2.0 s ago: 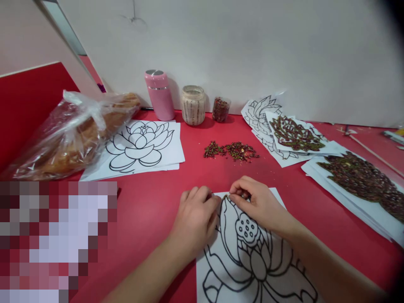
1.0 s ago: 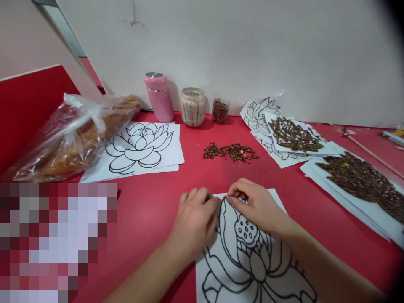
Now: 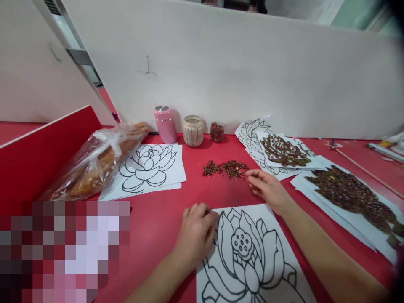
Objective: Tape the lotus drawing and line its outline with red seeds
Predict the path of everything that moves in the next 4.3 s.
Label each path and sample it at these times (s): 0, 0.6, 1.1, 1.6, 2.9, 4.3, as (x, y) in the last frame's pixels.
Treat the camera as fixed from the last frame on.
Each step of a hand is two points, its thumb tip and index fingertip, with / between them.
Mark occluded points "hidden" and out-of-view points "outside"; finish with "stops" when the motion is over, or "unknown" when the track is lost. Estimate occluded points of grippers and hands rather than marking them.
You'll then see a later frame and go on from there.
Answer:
pile of red seeds: (226, 169) (235, 168) (239, 169) (231, 172) (224, 184) (224, 184)
right hand: (250, 176)/(247, 175) (201, 166)/(203, 164) (212, 173)/(212, 174) (243, 146)/(236, 150) (201, 162)/(207, 161) (222, 171)/(224, 173)

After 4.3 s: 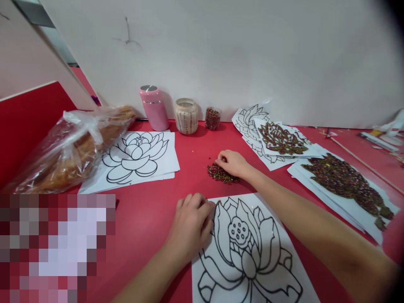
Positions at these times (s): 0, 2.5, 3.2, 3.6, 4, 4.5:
right hand: (218, 160)/(220, 162) (313, 239)/(302, 228) (244, 194)/(244, 198) (240, 187)/(240, 191) (228, 206)/(227, 208) (227, 205)/(226, 208)

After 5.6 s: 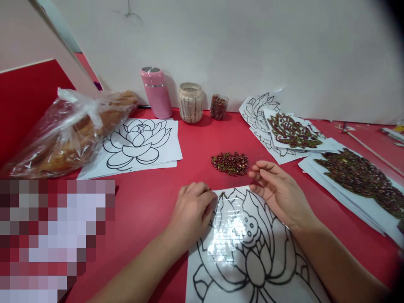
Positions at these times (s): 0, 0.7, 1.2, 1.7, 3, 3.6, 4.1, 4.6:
right hand: (263, 169)/(261, 165) (242, 211)/(229, 197) (237, 213)/(227, 198) (235, 214)/(227, 197) (242, 208)/(238, 183) unknown

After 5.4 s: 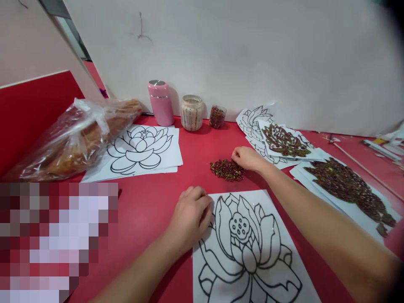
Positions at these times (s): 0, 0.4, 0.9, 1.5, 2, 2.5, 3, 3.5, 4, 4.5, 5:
right hand: (231, 154)/(234, 158) (235, 167)/(233, 172) (231, 195)/(230, 200) (224, 200)/(223, 203) (224, 200)/(223, 203) (230, 196)/(227, 191) (257, 189)/(250, 182) (226, 200)/(223, 203) (224, 198)/(223, 202) (226, 197)/(224, 199) (227, 197)/(222, 182)

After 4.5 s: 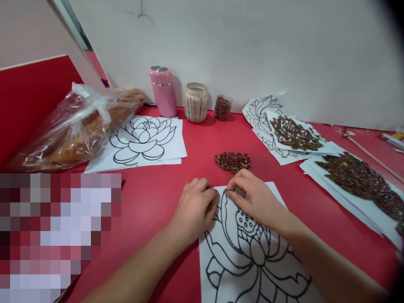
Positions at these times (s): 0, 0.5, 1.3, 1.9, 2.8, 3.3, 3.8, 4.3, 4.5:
right hand: (232, 190)/(230, 192) (233, 190)/(228, 174) (229, 191)/(224, 174) (246, 169)/(243, 169) (238, 169)/(237, 172) (250, 158)/(249, 164) (231, 193)/(229, 197) (229, 196)/(226, 197) (231, 195)/(227, 193)

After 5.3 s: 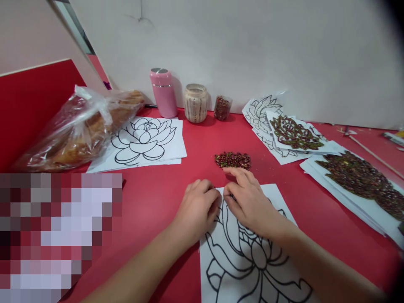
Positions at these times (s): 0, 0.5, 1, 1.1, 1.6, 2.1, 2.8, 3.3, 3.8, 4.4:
right hand: (230, 194)/(227, 197) (229, 193)/(228, 196) (230, 195)/(228, 193) (231, 194)/(229, 190) (230, 191)/(229, 186) (295, 148)/(291, 144) (292, 212)/(284, 196) (237, 172)/(235, 174) (233, 169)/(232, 173) (237, 195)/(234, 197)

